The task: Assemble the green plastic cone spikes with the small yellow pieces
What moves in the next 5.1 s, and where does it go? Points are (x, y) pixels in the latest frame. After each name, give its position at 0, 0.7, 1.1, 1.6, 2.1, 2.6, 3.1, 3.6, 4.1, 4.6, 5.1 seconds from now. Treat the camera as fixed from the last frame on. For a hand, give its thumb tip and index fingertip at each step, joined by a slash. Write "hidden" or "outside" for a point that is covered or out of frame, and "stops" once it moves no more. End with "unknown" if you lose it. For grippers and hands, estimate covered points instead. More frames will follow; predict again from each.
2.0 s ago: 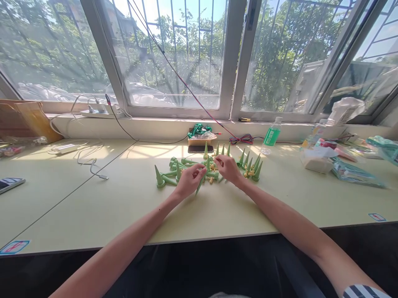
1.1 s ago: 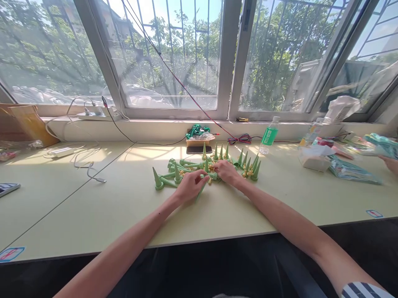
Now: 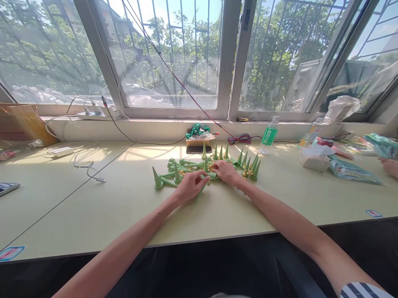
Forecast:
small yellow plastic piece: (211, 168) (214, 167) (215, 161) (210, 169) (207, 170) stops
left hand: (209, 178)/(208, 180) (209, 178)/(208, 180) (207, 173)/(205, 177) (203, 167)/(200, 172) (203, 167)/(200, 173) (204, 167)/(200, 174) (202, 167)/(200, 172) (203, 168)/(201, 171) (205, 170)/(201, 170) (205, 170)/(200, 169) (206, 171)/(199, 172)
right hand: (213, 170)/(213, 169) (214, 170)/(215, 170) (216, 162)/(217, 163) (210, 170)/(211, 171) (207, 172)/(207, 172) (206, 174)/(205, 174) (205, 173)/(205, 174) (205, 172)/(207, 174) stops

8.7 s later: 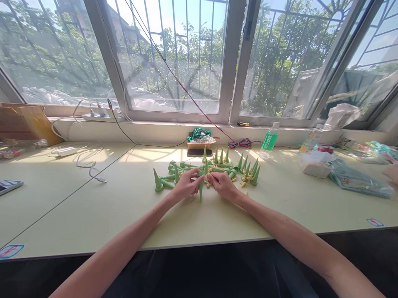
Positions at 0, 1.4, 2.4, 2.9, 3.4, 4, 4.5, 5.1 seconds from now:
right hand: (207, 175)/(213, 185) (207, 175)/(212, 186) (205, 177)/(209, 183) (208, 173)/(213, 187) (210, 170)/(212, 182) (209, 172)/(216, 186) (208, 172)/(213, 183) (207, 175)/(207, 173)

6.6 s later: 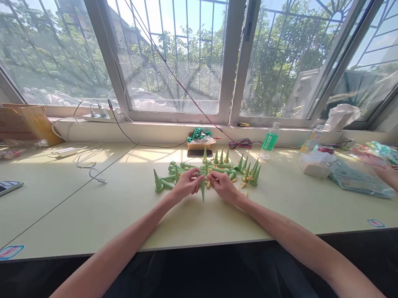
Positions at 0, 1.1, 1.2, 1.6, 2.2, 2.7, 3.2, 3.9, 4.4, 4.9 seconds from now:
green plastic cone spike: (203, 186) (205, 184) (205, 184) (205, 183) (207, 169) (205, 176) (203, 175) (205, 179) (206, 173) (209, 184)
small yellow plastic piece: (207, 177) (210, 174) (210, 174) (210, 173) (214, 170) (211, 172) (209, 174) (210, 174) stops
left hand: (208, 176)/(202, 178) (206, 177)/(201, 180) (206, 178)/(203, 179) (206, 178)/(204, 178) (198, 166)/(202, 184) (203, 170)/(209, 187) (209, 179)/(212, 175) (208, 182)/(211, 177) (202, 169)/(203, 183) (209, 180)/(205, 180)
right hand: (208, 176)/(214, 184) (209, 172)/(215, 183) (209, 171)/(215, 183) (209, 171)/(215, 183) (216, 167)/(217, 177) (212, 171)/(214, 179) (211, 172)/(216, 182) (210, 171)/(218, 183) (215, 167)/(218, 177) (214, 170)/(217, 180)

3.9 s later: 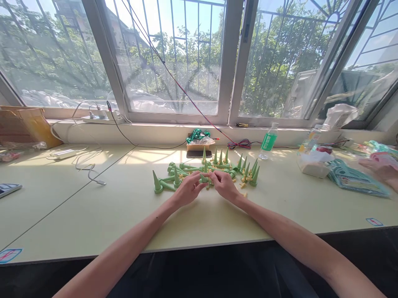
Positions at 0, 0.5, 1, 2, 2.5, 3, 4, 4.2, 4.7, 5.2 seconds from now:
left hand: (207, 182)/(211, 178) (202, 170)/(202, 183) (209, 181)/(204, 181) (201, 168)/(204, 185) (210, 182)/(207, 187) (206, 182)/(209, 176) (206, 178)/(201, 186) (207, 179)/(201, 183) (207, 178)/(206, 174) (202, 169)/(208, 187)

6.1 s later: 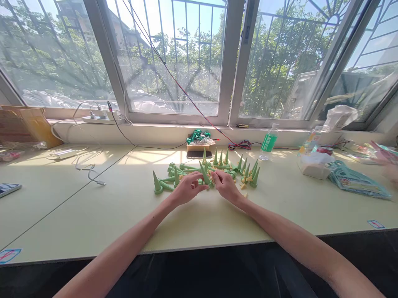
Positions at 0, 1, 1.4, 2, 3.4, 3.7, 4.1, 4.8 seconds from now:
left hand: (209, 186)/(207, 184) (205, 172)/(208, 189) (206, 175)/(208, 188) (208, 184)/(202, 184) (199, 168)/(203, 188) (205, 174)/(201, 190) (208, 180)/(200, 190) (210, 184)/(206, 186)

